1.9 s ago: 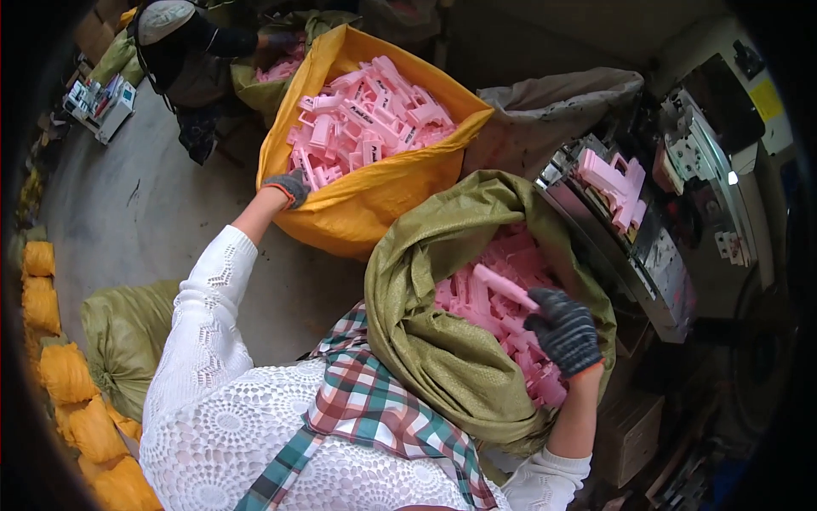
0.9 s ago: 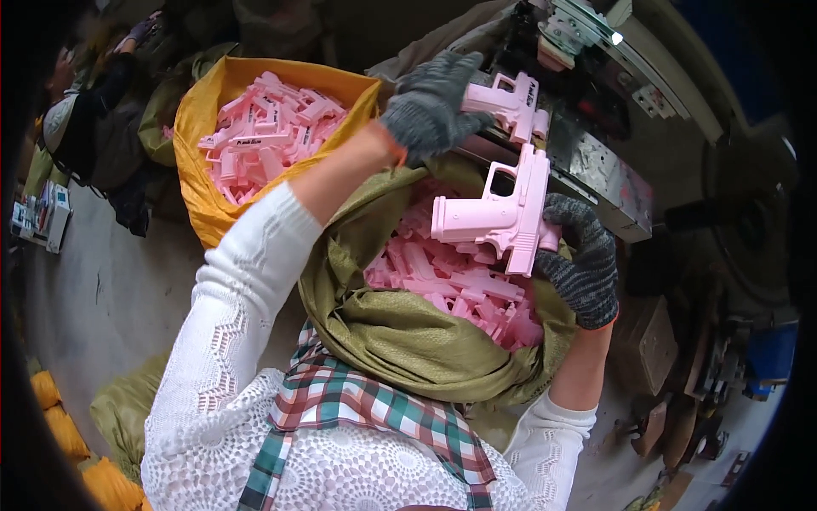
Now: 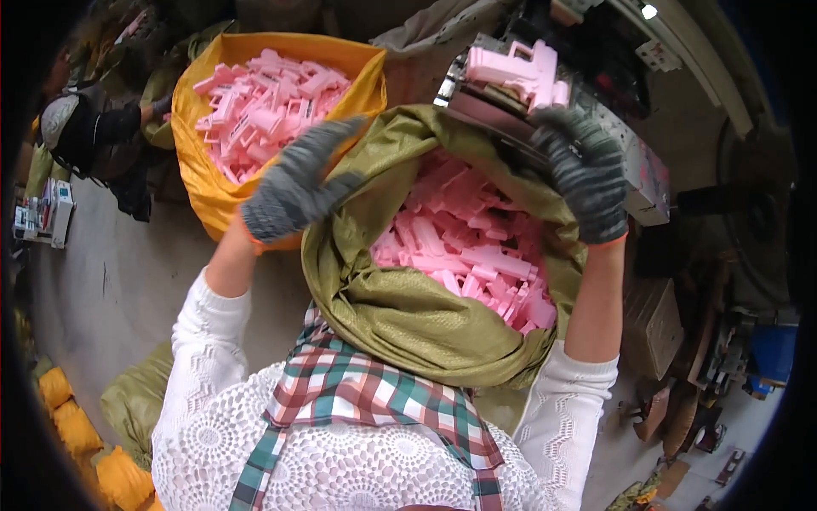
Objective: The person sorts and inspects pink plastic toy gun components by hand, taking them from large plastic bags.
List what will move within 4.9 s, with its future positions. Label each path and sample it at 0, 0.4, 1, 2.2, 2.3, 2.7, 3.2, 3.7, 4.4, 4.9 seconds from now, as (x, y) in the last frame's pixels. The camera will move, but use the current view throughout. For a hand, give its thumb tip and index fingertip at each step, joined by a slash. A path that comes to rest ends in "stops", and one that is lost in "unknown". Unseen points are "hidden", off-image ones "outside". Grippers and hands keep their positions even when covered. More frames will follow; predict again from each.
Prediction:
pink toy gun shell: hidden hidden (478, 200) (534, 79) (526, 79) (526, 79) (526, 79) (539, 80) hidden hidden
pink toy gun shell: hidden hidden hidden hidden hidden hidden (471, 198) (555, 160) (522, 78) (524, 77)
left hand: (353, 179)/(361, 126) (396, 316)/(411, 311) (440, 204)/(464, 177) (293, 143)/(281, 91) (367, 194)/(372, 141) (407, 298)/(424, 277) (448, 183)/(466, 174) (517, 85)/(512, 41) (335, 157)/(325, 103) (411, 315)/(434, 304)
right hand: (538, 136)/(531, 117) (420, 216)/(413, 201) (516, 239)/(521, 194) (564, 115)/(567, 88) (511, 173)/(503, 151) (449, 218)/(438, 203) (523, 242)/(523, 210) (586, 213)/(605, 182) (566, 125)/(572, 97) (493, 217)/(485, 213)

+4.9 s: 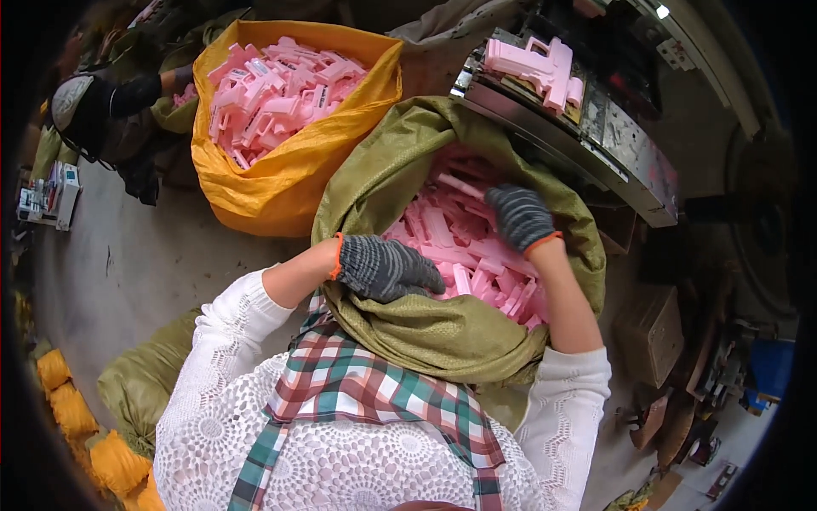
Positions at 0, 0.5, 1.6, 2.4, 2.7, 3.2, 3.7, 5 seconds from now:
pink toy gun shell: (536, 70) (536, 70) (410, 61) hidden hidden hidden hidden hidden
pink toy gun shell: (465, 189) (463, 182) (554, 99) (542, 70) (542, 70) (542, 70) (546, 61) hidden
pink toy gun shell: hidden hidden hidden hidden (491, 212) (547, 176) (575, 126) (540, 70)
left hand: (419, 302)/(441, 292) (443, 190)/(456, 178) (361, 96)/(357, 52) (408, 275)/(432, 264) (449, 238)/(459, 197) (435, 130)/(448, 110) (506, 76)/(529, 47) (437, 220)/(442, 161)
right hand: (502, 208)/(494, 203) (477, 258)/(476, 220) (578, 146)/(587, 114) (482, 223)/(484, 215) (515, 225)/(525, 188) (559, 229)/(585, 193) (580, 185)/(605, 151) (570, 205)/(568, 170)

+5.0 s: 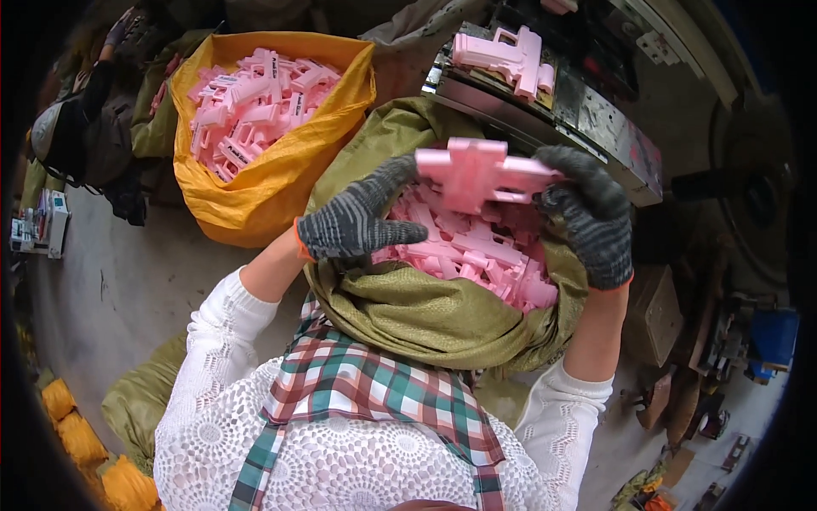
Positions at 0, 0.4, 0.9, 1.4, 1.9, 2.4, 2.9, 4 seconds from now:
pink toy gun shell: (483, 175) (467, 200) (533, 163) (516, 75) (507, 58) (507, 58) (507, 58) hidden
pink toy gun shell: hidden hidden hidden hidden hidden (468, 195) (426, 214) (518, 64)
left hand: (418, 217)/(420, 159) (438, 212)/(455, 157) (499, 81)/(494, 33) (268, 111)/(251, 61) (432, 259)/(457, 231) (428, 270)/(442, 246) (422, 196)/(436, 196) (221, 135)/(201, 120)
right hand: (550, 193)/(545, 157) (497, 250)/(505, 189) (564, 208)/(584, 170) (548, 112)/(552, 79) (483, 228)/(480, 200) (511, 216)/(506, 190) (489, 235)/(487, 206) (561, 94)/(556, 65)

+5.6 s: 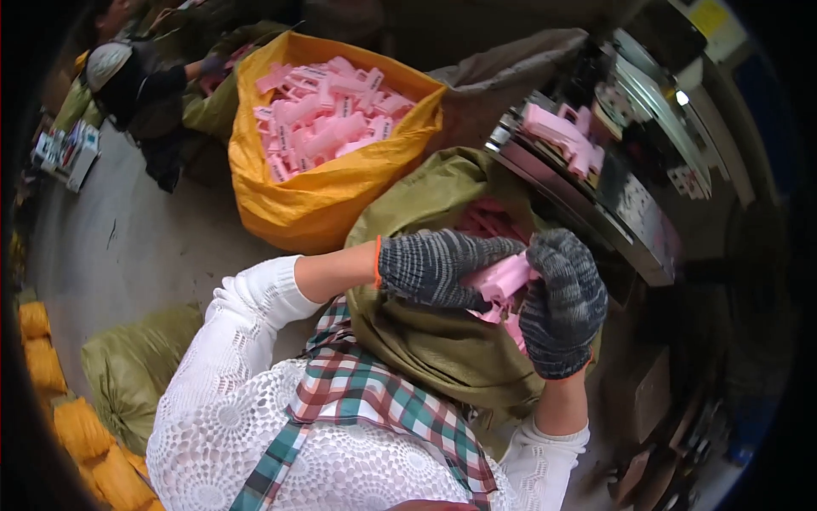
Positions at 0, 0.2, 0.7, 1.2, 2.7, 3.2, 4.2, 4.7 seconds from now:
pink toy gun shell: (566, 138) (566, 138) (583, 140) hidden hidden hidden hidden hidden
pink toy gun shell: (503, 278) (529, 261) (588, 218) (575, 144) (579, 142) (412, 82) hidden hidden
pink toy gun shell: hidden hidden hidden hidden (588, 225) (583, 165) (573, 144) (573, 144)
left hand: (481, 309)/(516, 248) (497, 267)/(524, 232) (553, 154)/(564, 118) (367, 151)/(372, 101) (556, 114)/(555, 78) (399, 114)/(397, 66) (450, 295)/(462, 271) (507, 225)/(509, 231)
right hand: (548, 276)/(538, 252) (543, 303)/(556, 267) (596, 268)/(621, 235) (602, 177)/(609, 155) (586, 278)/(609, 247) (591, 204)/(605, 174) (523, 276)/(519, 254) (549, 293)/(558, 266)

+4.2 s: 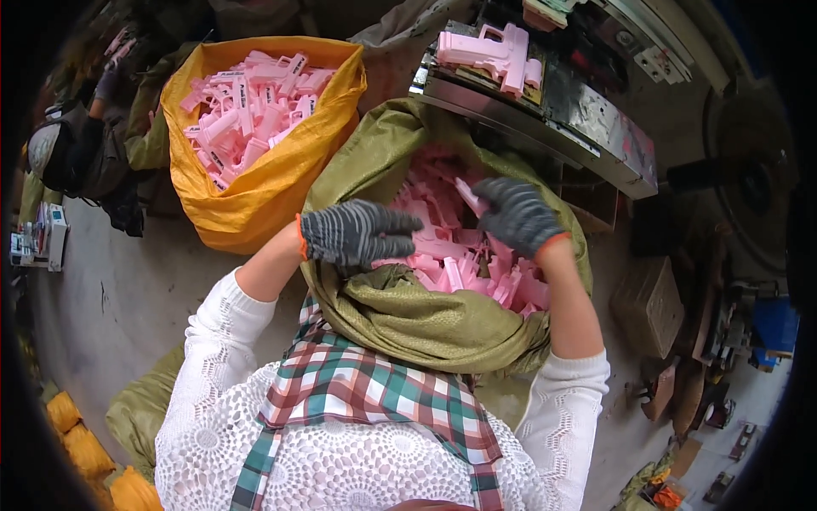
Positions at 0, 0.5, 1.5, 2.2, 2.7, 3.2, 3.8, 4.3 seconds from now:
pink toy gun shell: (471, 198) (452, 187) (496, 62) (486, 57) stops
green woven sack of pink parts: (443, 239) (443, 239) (443, 239) (446, 241) (419, 205) (447, 211) (404, 218) (416, 234)
left hand: (407, 255)/(417, 226) (438, 165)/(447, 171) (287, 145)/(271, 94) (405, 344)/(441, 289) (279, 161)/(272, 120) (383, 240)/(406, 198) (293, 228)/(304, 192) (313, 249)/(316, 269)
right hand: (486, 214)/(476, 192) (506, 227)/(505, 195) (532, 93)/(532, 63) (555, 338)/(536, 305) (578, 249)/(592, 218) (558, 179)/(573, 139) (478, 217)/(478, 197) (482, 339)/(489, 312)

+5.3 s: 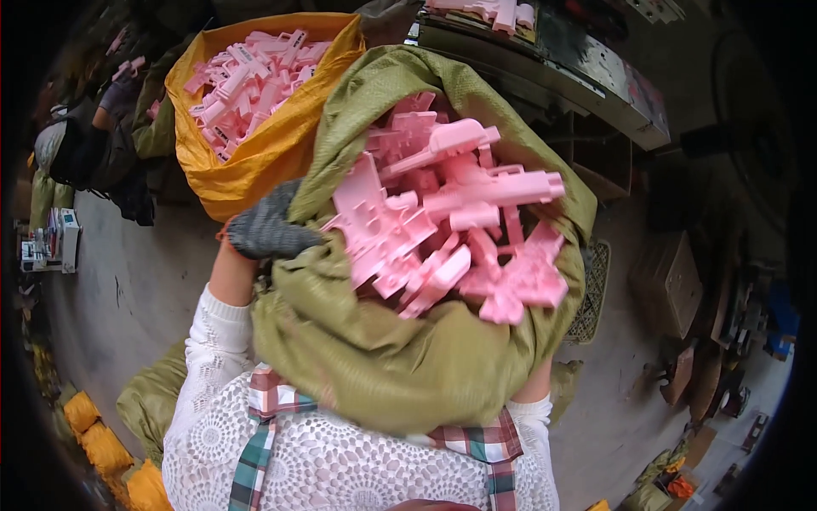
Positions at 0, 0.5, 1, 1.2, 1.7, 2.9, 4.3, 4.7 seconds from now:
pink toy gun shell: (521, 278) (512, 283) (518, 284) (575, 235) (437, 190) (487, 5) outside (498, 8)
pink toy gun shell: (488, 192) (461, 216) (461, 216) (461, 216) (461, 216) (461, 216) (474, 142) (523, 107)
green woven sack of pink parts: (428, 243) (395, 241) (398, 228) (408, 225) stops
left hand: (319, 245)/(334, 197) (304, 188)/(306, 170) (304, 193)/(298, 153) (327, 163)/(329, 112) (414, 150)/(422, 169) (252, 87)/(227, 55) (422, 149)/(436, 94) (473, 24)/outside

